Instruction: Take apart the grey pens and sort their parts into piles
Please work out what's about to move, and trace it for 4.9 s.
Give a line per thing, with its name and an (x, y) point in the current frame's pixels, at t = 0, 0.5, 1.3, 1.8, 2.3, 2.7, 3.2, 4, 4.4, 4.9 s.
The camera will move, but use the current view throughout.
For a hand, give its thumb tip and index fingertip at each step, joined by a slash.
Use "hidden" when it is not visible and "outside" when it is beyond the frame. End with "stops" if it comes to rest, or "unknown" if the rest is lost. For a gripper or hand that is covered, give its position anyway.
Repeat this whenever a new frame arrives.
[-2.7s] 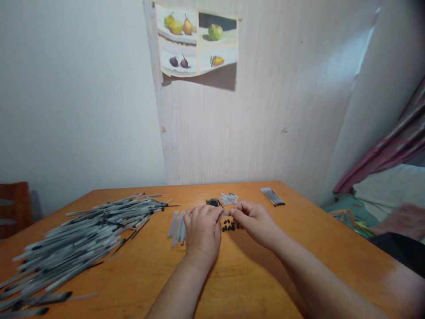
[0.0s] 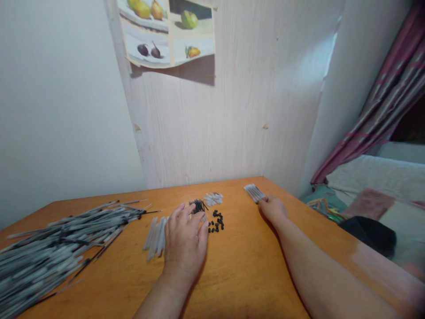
left hand: (204, 224)/(205, 216) (204, 225)/(205, 216) (204, 226)/(205, 216) (203, 225)/(203, 216) (188, 215)/(188, 209) (165, 207)/(165, 204) (155, 208)/(154, 207) (155, 208)/(156, 208) stops
right hand: (261, 201)/(262, 204) (252, 198)/(261, 193) (252, 195)/(257, 192) (261, 189)/(262, 190) unknown

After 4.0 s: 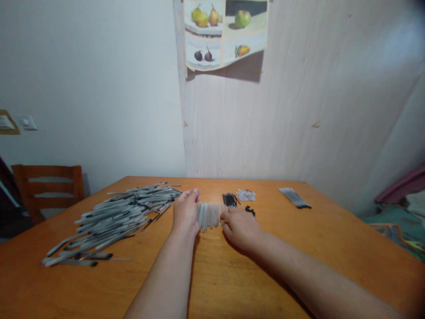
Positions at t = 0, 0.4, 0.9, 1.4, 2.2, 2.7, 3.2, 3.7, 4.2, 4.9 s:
translucent grey pen barrel: hidden hidden hidden (223, 213) (236, 204) (236, 202) (216, 194) (216, 193) (216, 192) (222, 196)
left hand: (199, 190)/(199, 191) (200, 190)/(200, 192) (200, 190)/(200, 191) (201, 189)/(201, 192) (232, 210)/(237, 200) (231, 207)/(236, 206) (220, 197)/(221, 196) (218, 197)/(222, 194) (217, 196)/(222, 194) (226, 199)/(229, 197)
right hand: (226, 222)/(226, 224) (223, 218)/(228, 221) (225, 218)/(229, 221) (227, 221)/(230, 221) (242, 206)/(246, 211) (243, 194)/(246, 203) (247, 204)/(247, 206) (247, 212)/(244, 211) (242, 204)/(243, 205) (250, 188)/(246, 186)

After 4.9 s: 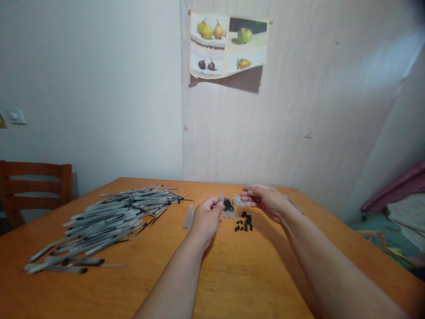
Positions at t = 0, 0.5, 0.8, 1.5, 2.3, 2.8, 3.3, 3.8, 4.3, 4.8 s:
translucent grey pen barrel: (221, 201) (228, 223) (229, 224) (230, 225) (230, 224) (227, 223) (227, 219) stops
black ink refill: (246, 194) (254, 188) (251, 189) (246, 193) (235, 202) (230, 209) hidden hidden hidden hidden
left hand: (225, 203)/(227, 202) (238, 209)/(238, 210) (240, 214)/(240, 213) (240, 216)/(241, 215) (239, 211)/(239, 212) (236, 208)/(237, 210) stops
right hand: (248, 193)/(244, 192) (262, 174)/(259, 172) (261, 173)/(265, 165) (255, 177)/(259, 168) (238, 193)/(235, 192) (235, 198)/(230, 203) (244, 196)/(235, 190) (258, 222)/(257, 223) (260, 234)/(257, 233) (261, 233)/(263, 233)

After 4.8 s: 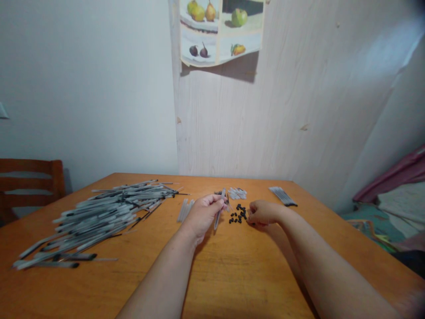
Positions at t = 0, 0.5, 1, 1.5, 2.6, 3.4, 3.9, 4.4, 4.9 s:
small black end plug: (248, 218) (244, 207) (239, 192) (238, 193) stops
left hand: (228, 201)/(228, 201) (228, 201)/(228, 202) (234, 208)/(234, 206) (235, 210)/(236, 209) stops
right hand: (254, 224)/(257, 224) (257, 226)/(258, 223) (243, 196)/(241, 195) (241, 195)/(240, 194) (240, 197)/(236, 195) (238, 192)/(235, 195) (237, 195)/(239, 201) (237, 195)/(240, 201) (233, 194)/(241, 202)

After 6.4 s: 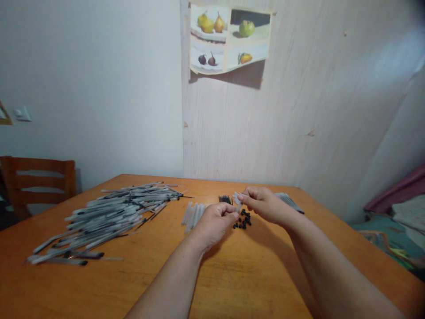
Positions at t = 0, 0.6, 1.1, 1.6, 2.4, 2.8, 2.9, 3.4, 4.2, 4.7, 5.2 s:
translucent grey pen barrel: (231, 220) (231, 220) (231, 220) (231, 219) (232, 207) (223, 205) (218, 206) (214, 208) stops
small black end plug: (242, 201) (241, 200) (242, 200) (241, 200) (237, 197) (224, 188) (220, 187) (213, 186) stops
left hand: (241, 215)/(240, 216) (240, 214)/(241, 216) (241, 214)/(241, 215) (240, 213)/(241, 215) (233, 209)/(236, 209) (227, 201)/(226, 200) (225, 200)/(224, 199) (220, 197)/(217, 201) stops
right hand: (238, 197)/(246, 206) (242, 198)/(244, 203) (241, 193)/(248, 205) (242, 199)/(244, 204) (240, 194)/(243, 200) (258, 196)/(258, 200) (258, 200)/(257, 204) (255, 208)/(254, 210) (252, 207)/(252, 207) (259, 213)/(259, 213) (256, 208)/(259, 213)

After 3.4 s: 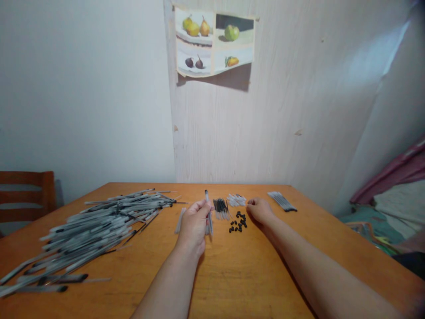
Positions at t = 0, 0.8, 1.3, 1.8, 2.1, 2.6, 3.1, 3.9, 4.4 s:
small black end plug: (206, 191) (205, 191) (207, 191) (204, 191) (199, 191) (189, 193) (192, 193) (198, 197) (198, 198)
clear pen cap: hidden hidden hidden (249, 207) (245, 208) (234, 223) (230, 227) (231, 222) (233, 220)
left hand: (214, 202)/(211, 206) (214, 201)/(211, 204) (215, 202)/(212, 205) (212, 201)/(211, 204) (210, 201)/(207, 202) (204, 198)/(201, 201) (207, 198)/(204, 201) (214, 200)/(210, 203) (217, 201)/(215, 205)
right hand: (250, 209)/(249, 211) (247, 208)/(247, 209) (254, 214)/(254, 214) (251, 209)/(254, 215) (246, 209)/(248, 210) (236, 226)/(238, 225) (232, 227)/(235, 228) (232, 224)/(235, 224) (235, 221)/(238, 223)

